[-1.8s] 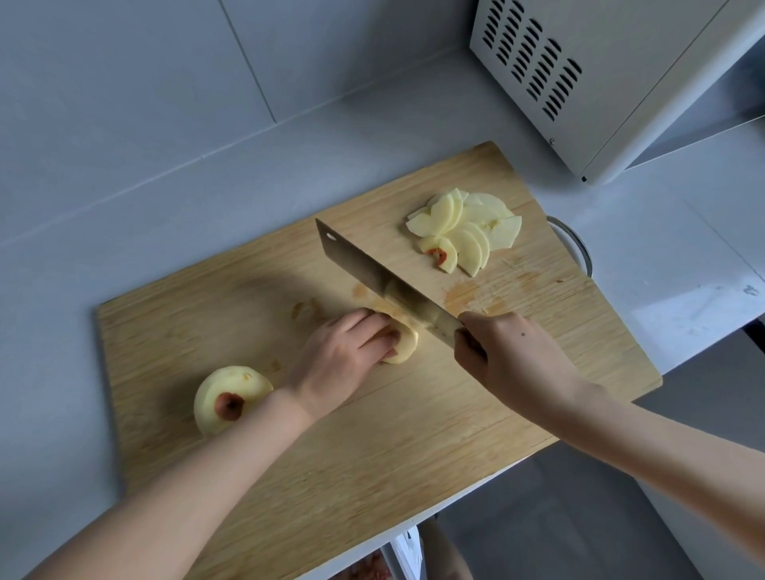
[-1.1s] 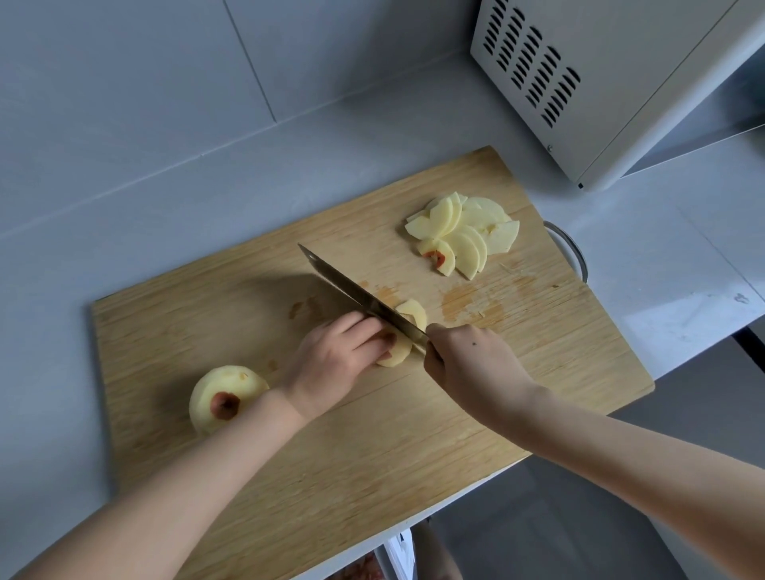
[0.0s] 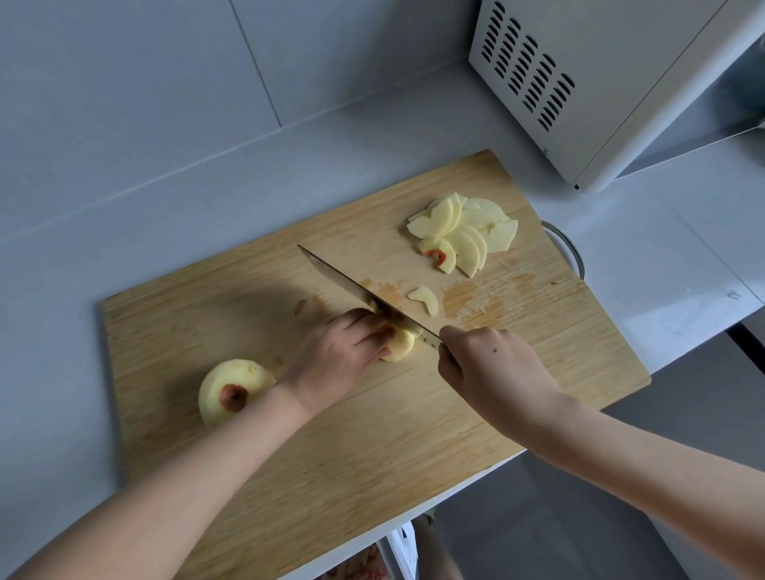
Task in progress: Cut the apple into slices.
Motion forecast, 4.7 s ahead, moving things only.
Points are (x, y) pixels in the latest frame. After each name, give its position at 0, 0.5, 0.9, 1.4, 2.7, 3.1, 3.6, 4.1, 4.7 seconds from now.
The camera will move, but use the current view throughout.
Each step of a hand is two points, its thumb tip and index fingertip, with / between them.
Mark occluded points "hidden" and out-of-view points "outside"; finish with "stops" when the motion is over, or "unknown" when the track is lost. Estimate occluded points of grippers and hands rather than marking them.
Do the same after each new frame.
cleaver with wooden handle: (373, 299) (379, 276) (373, 299) (379, 285) (383, 299) (375, 303) (378, 291) (366, 303) (378, 295)

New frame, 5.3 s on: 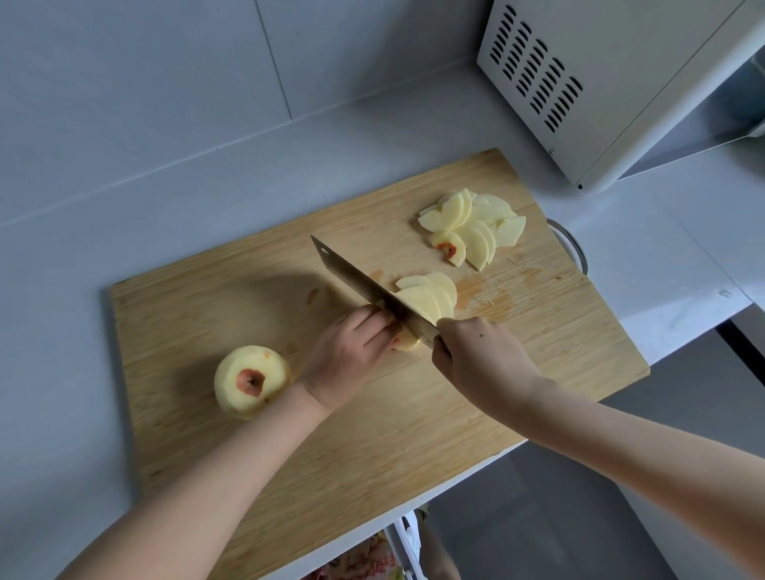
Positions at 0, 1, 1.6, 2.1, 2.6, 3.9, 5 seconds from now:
cleaver with wooden handle: (378, 293) (379, 295) (398, 284) (391, 296) (382, 293) stops
left hand: (393, 338)/(396, 326) (391, 343)/(393, 329) (391, 338)/(390, 329) (388, 341)/(389, 329) (388, 344)/(390, 331) (389, 326)/(383, 322) (387, 327)/(379, 329)
right hand: (439, 331)/(454, 353) (446, 333)/(460, 358) (461, 337)/(478, 365) (458, 342)/(477, 370) (451, 336)/(465, 360) (440, 336)/(456, 363) (440, 342)/(455, 374)

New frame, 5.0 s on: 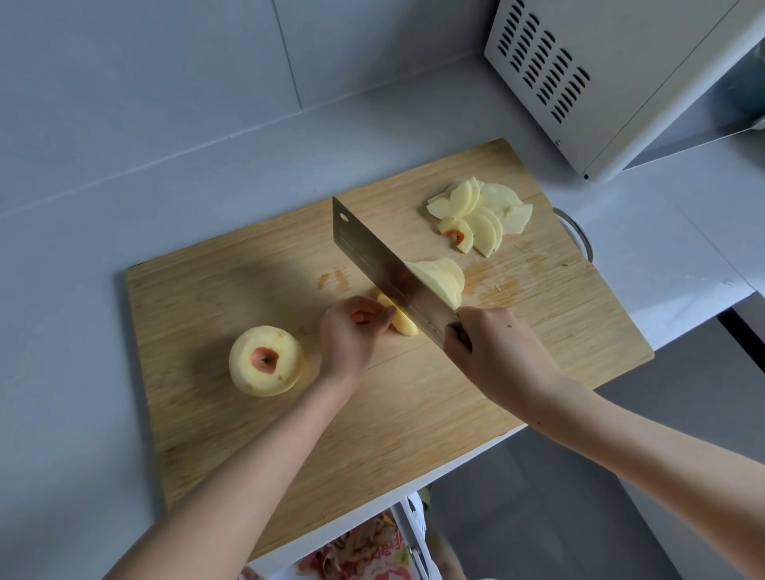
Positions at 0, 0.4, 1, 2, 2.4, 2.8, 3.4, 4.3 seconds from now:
cleaver with wooden handle: (392, 274) (381, 277) (395, 265) (379, 278) (388, 266) (385, 274) (380, 275) (384, 257)
left hand: (396, 311)/(389, 312) (396, 309)/(389, 311) (393, 312)/(388, 313) (393, 309)/(388, 308) (393, 312)/(391, 313) (393, 312)/(392, 312) (392, 313)/(389, 312) (364, 325)/(364, 310)
right hand: (450, 322)/(465, 350) (434, 321)/(447, 343) (451, 316)/(469, 346) (427, 321)/(440, 346) (444, 318)/(461, 350) (438, 320)/(452, 351) (432, 322)/(442, 349) (456, 322)/(464, 303)

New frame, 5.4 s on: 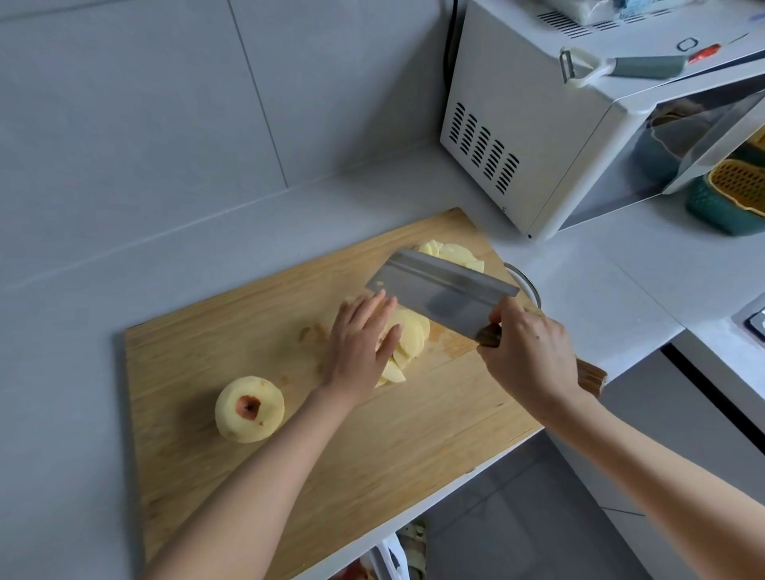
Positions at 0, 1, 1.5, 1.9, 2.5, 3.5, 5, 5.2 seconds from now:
cleaver with wooden handle: (442, 293) (473, 266) (443, 268) (421, 284) (363, 314) (274, 423) (207, 384) (209, 385)
peeled apple piece: (404, 338) (435, 285) (403, 288) stops
left hand: (403, 325)/(395, 296) (442, 295)/(412, 258) (364, 361)/(342, 345) (332, 356)/(342, 358) (337, 385)/(342, 391) outside (252, 405)/(233, 404) (250, 407)/(234, 404)
right hand: (494, 334)/(498, 322) (507, 313)/(519, 300) (486, 317)/(495, 299) (464, 335)/(479, 317) (411, 364)/(426, 346) (333, 485)/(354, 465) (274, 422)/(290, 442) (274, 420)/(289, 440)

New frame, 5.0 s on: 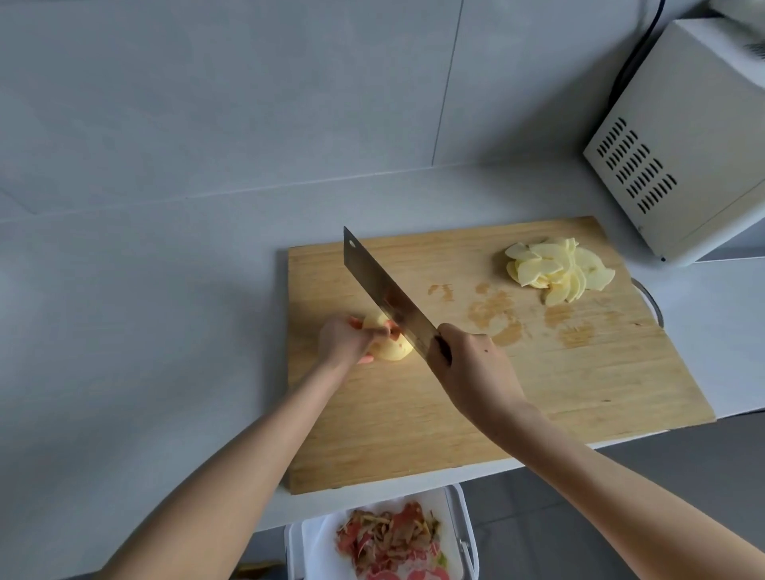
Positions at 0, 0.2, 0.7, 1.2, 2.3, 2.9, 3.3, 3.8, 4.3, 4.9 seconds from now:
cleaver with wooden handle: (388, 294) (387, 296) (377, 294) (370, 295) (382, 305) (428, 290) (420, 312) (427, 321) (429, 329) (433, 335)
round peeled apple: (387, 337) (386, 337) (385, 337) (383, 337) (376, 350) (362, 357) (361, 359) (365, 368) (375, 370) (379, 376)
left hand: (391, 331)/(373, 327) (389, 332)/(376, 326) (387, 335)/(376, 330) (386, 332)/(380, 329) (390, 346)/(371, 336) (369, 353)/(369, 341) (375, 353)/(377, 340) (385, 361)/(384, 351) (396, 365)/(396, 355) (403, 372)/(402, 363)
right hand: (436, 339)/(442, 359) (433, 338)/(439, 358) (417, 339)/(420, 355) (411, 327)/(411, 341) (412, 343)/(412, 363) (450, 351)/(450, 372) (449, 377)/(456, 402) (459, 387)/(463, 416) (463, 392)/(468, 416) (458, 396)/(464, 422)

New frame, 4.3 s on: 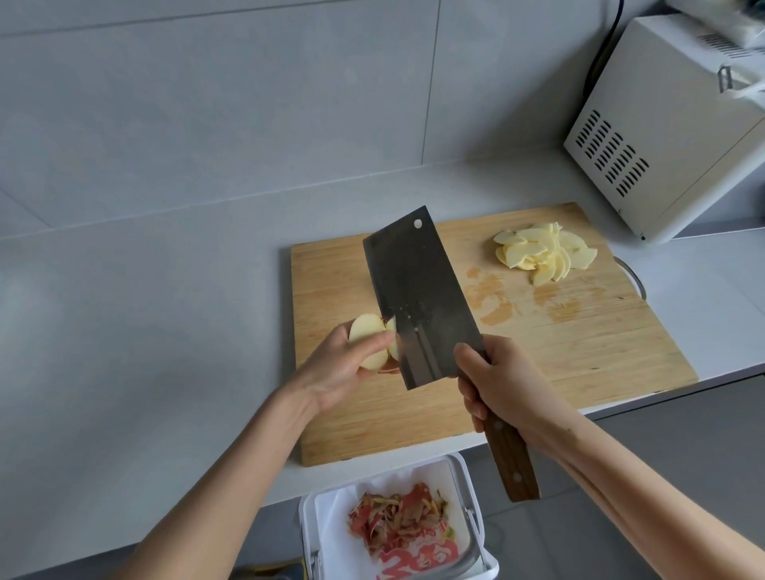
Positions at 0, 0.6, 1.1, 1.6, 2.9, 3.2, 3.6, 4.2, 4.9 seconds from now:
cleaver with wooden handle: (421, 298) (424, 303) (424, 297) (421, 276) (364, 312) (360, 317) (353, 323) (357, 318) (352, 307)
round peeled apple: (375, 341) (379, 345) (385, 340) (388, 325) (376, 319) (377, 328) (375, 330) (375, 334) (381, 330)
left hand: (394, 335)/(394, 328) (400, 341)/(400, 334) (389, 324)/(412, 318) (391, 312)/(417, 305) (391, 338)/(396, 287) (405, 342)/(385, 296) (394, 351)/(389, 309) (397, 361)/(391, 311) (389, 331)/(397, 310)
right hand: (454, 351)/(459, 371) (450, 356)/(456, 377) (461, 343)/(472, 358) (474, 298)/(479, 310) (449, 377)/(466, 394) (446, 380)/(462, 398) (438, 388)/(455, 400) (434, 389)/(450, 402) (428, 383)/(440, 396)

